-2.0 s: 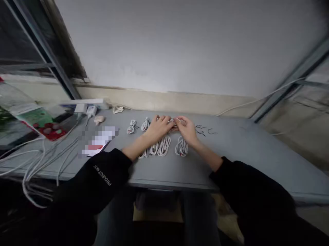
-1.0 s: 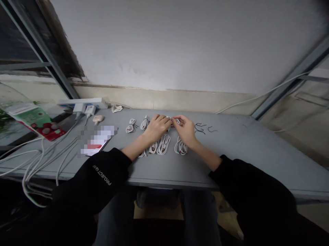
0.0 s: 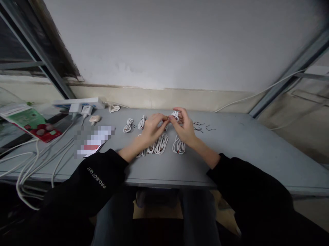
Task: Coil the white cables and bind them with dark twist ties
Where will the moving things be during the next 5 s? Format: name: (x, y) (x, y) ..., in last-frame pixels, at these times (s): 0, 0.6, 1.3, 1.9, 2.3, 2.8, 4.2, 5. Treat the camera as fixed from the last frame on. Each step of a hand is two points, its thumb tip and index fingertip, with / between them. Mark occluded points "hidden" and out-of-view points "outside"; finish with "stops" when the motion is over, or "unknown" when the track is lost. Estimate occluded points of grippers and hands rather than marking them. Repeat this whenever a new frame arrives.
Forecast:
right hand: (169, 116)/(171, 111) (172, 114)/(172, 123) (167, 117)/(165, 122) (167, 113)/(165, 124) (168, 113)/(170, 122) (172, 110)/(170, 121) (169, 113)/(167, 117) (169, 120)/(177, 125)

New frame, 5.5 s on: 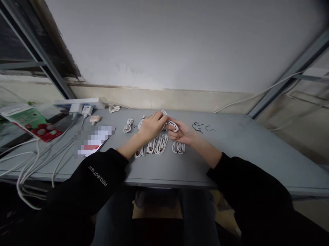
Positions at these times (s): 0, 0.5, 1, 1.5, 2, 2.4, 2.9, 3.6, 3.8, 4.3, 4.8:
small coiled white cable: (170, 122) (166, 117) (168, 120) (168, 120) (180, 115) (176, 125) stops
long coiled white cable: (140, 150) (140, 150) (140, 150) (140, 150) (140, 150) (140, 150) (140, 150) (137, 138) (155, 123) (171, 130) (169, 128)
left hand: (166, 119)/(164, 122) (162, 113)/(161, 121) (166, 117)/(162, 123) (165, 117)/(162, 123) (160, 116)/(159, 121) (152, 116)/(150, 119) (141, 137)/(139, 135) (140, 136)/(142, 131) (157, 121)/(159, 114) (174, 122)/(181, 115) (173, 130)/(174, 130)
right hand: (166, 118)/(171, 125) (163, 121)/(163, 115) (171, 120)/(164, 123) (170, 119)/(165, 120) (179, 115)/(181, 115) (175, 125)/(177, 126) (175, 124)/(174, 124) (172, 118)/(171, 114) (166, 126)/(163, 115) (173, 119)/(176, 117) (172, 125)/(175, 119)

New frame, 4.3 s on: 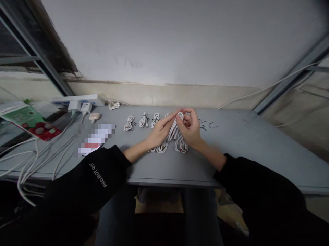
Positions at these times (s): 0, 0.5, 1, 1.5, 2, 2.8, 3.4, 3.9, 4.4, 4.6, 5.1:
long coiled white cable: (173, 128) (172, 126) (172, 127) (168, 122) (159, 115) (161, 115) (168, 125) (165, 118) (171, 122) (168, 120) (167, 120)
dark twist tie: (203, 121) (203, 121) (203, 121) (203, 121) (193, 116) (182, 112) (170, 116) (170, 117) (170, 121) (167, 115) (165, 117)
left hand: (176, 119)/(184, 112) (176, 128)/(177, 127) (175, 129)/(170, 125) (171, 123)/(168, 123) (163, 112)/(160, 121) (166, 112)/(162, 123) (172, 126)/(171, 126) (167, 115)/(169, 124) (176, 124)/(176, 125) (172, 121)/(169, 123) (172, 120)/(168, 126)
right hand: (176, 116)/(178, 114) (174, 123)/(178, 116) (173, 123)/(171, 125) (176, 115)/(173, 117) (196, 126)/(193, 127) (183, 110)/(183, 111) (176, 115)/(172, 115) (173, 117)/(171, 117) (173, 122)/(168, 120) (170, 121)/(168, 115) (171, 123)/(171, 125)

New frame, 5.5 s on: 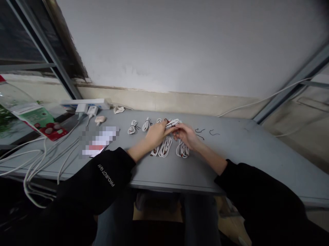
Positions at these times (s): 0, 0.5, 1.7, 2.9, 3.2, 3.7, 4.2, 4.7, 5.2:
left hand: (175, 127)/(168, 126) (172, 127)/(170, 120) (171, 127)/(170, 114) (175, 128)/(177, 125) (175, 128)/(175, 129) (174, 127)/(175, 129) (174, 125)/(175, 125) stops
right hand: (175, 125)/(175, 129) (171, 125)/(173, 121) (173, 126)/(173, 129) (173, 125)/(172, 126) (173, 124)/(173, 125) (173, 124)/(172, 124) (175, 123)/(173, 123) (175, 123)/(174, 123) (176, 122)/(179, 116)

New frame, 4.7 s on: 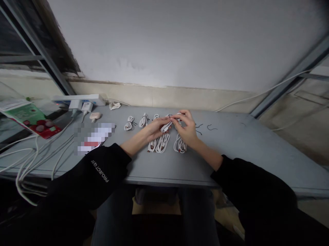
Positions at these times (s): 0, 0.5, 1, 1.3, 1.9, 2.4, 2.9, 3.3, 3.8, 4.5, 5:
right hand: (172, 118)/(171, 118) (172, 117)/(176, 111) (173, 115)/(173, 118) (172, 115)/(171, 118) (170, 116)/(169, 117) (169, 116)/(169, 120) (169, 118)/(169, 117) (168, 117)/(169, 118) (170, 116)/(172, 118) (169, 118)/(170, 120) (168, 119)/(168, 123)

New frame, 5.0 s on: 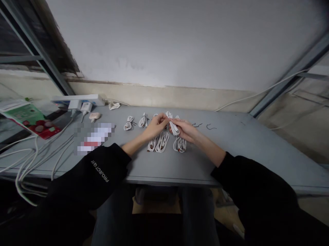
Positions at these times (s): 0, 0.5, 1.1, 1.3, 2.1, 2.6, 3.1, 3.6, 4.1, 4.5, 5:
long coiled white cable: (173, 124) (176, 124) (177, 125) (175, 124) (169, 119) (167, 122) (171, 115) (167, 123) (146, 125) (138, 138) (138, 140)
dark twist tie: hidden hidden hidden hidden (168, 116) hidden hidden hidden hidden (139, 134) (137, 136)
left hand: (171, 117)/(167, 122) (173, 124)/(173, 122) (173, 119)/(168, 121) (173, 118)/(168, 120) (164, 113)/(165, 121) (168, 119)/(163, 123) (169, 110)/(167, 119) (170, 117)/(169, 119) (151, 119)/(154, 115) (144, 132)/(148, 130) (144, 134)/(145, 133)
right hand: (168, 119)/(168, 123) (170, 118)/(172, 121) (170, 120)/(173, 121) (170, 120)/(171, 121) (169, 117)/(170, 116) (170, 121)/(167, 124) (172, 118)/(172, 112) (168, 121)/(172, 108) (178, 114)/(180, 108) (180, 114)/(180, 110) (180, 115)/(178, 112)

